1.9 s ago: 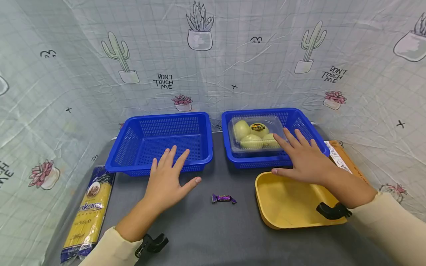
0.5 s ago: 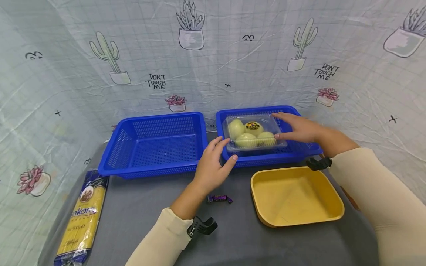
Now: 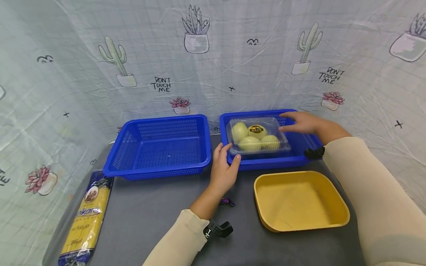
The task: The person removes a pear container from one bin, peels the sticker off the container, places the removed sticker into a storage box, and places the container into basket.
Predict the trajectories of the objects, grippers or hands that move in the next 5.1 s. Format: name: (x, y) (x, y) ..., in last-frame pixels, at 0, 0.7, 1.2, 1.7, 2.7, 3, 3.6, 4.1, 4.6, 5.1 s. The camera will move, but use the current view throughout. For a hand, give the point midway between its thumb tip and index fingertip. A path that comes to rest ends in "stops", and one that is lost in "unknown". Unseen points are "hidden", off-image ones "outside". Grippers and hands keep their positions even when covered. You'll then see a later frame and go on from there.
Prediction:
clear plastic container of pears: (258, 136) (258, 136) (258, 136) (258, 136) (257, 134) (258, 133) (263, 131) (271, 128) (268, 134) (247, 141)
black and yellow sticker: (256, 129) (256, 129) (256, 129) (256, 129) (256, 129) (256, 129) (256, 129) (267, 119) (265, 123) (245, 131)
left hand: (234, 150) (231, 152) (231, 151) (230, 151) (230, 150) (230, 151) (231, 150) (233, 141) (226, 135) (205, 143)
right hand: (278, 123) (273, 122) (272, 123) (272, 123) (272, 120) (273, 118) (282, 116) (292, 110) (293, 115) (274, 124)

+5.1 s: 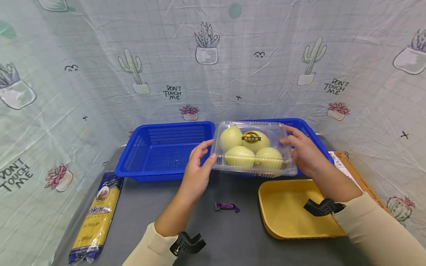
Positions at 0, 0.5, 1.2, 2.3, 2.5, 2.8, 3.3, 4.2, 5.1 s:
clear plastic container of pears: (253, 148) (215, 155) (170, 176) (161, 213) (162, 215) stops
black and yellow sticker: (251, 137) (214, 145) (170, 165) (161, 203) (160, 205) stops
left hand: (213, 148) (175, 156) (120, 178) (118, 215) (120, 219) (123, 219) (124, 220) (128, 220) (129, 220)
right hand: (280, 132) (244, 138) (201, 155) (190, 193) (190, 195) (189, 196) (187, 192) (166, 207) (167, 209)

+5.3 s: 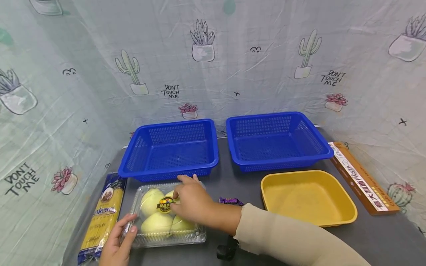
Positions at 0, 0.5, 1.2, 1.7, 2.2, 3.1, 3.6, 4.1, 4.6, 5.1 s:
black and yellow sticker: (166, 205) (166, 204) (162, 204) (155, 223) (165, 212) (253, 177) (283, 191) (276, 198) stops
left hand: (134, 217) (134, 218) (134, 220) (135, 218) (135, 219) (134, 218) (133, 218) (134, 218) (132, 214) (118, 193)
right hand: (173, 204) (175, 207) (169, 208) (160, 216) (173, 209) (261, 174) (291, 187) (293, 194) (280, 186) (242, 183)

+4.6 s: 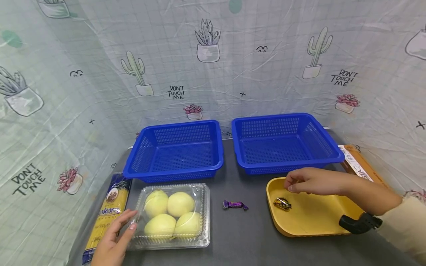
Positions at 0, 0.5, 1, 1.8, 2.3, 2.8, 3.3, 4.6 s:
clear plastic container of pears: (170, 216) (170, 216) (170, 216) (170, 216) (174, 215) (180, 214) (186, 213) (174, 138)
left hand: (134, 216) (121, 194) (121, 173) (130, 164) stops
right hand: (287, 190) (246, 186) (210, 186) (194, 191) (197, 191) (200, 187) (202, 182) (198, 118)

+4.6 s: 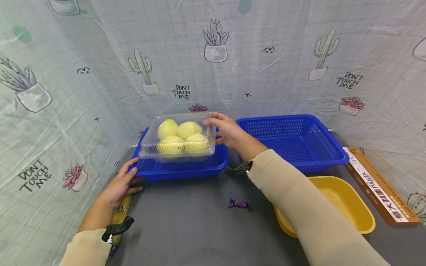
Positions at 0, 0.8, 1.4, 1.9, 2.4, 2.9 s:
clear plastic container of pears: (180, 137) (179, 147) (177, 146) stops
right hand: (204, 118) (195, 128) (195, 133) (193, 140) (194, 143) (198, 134)

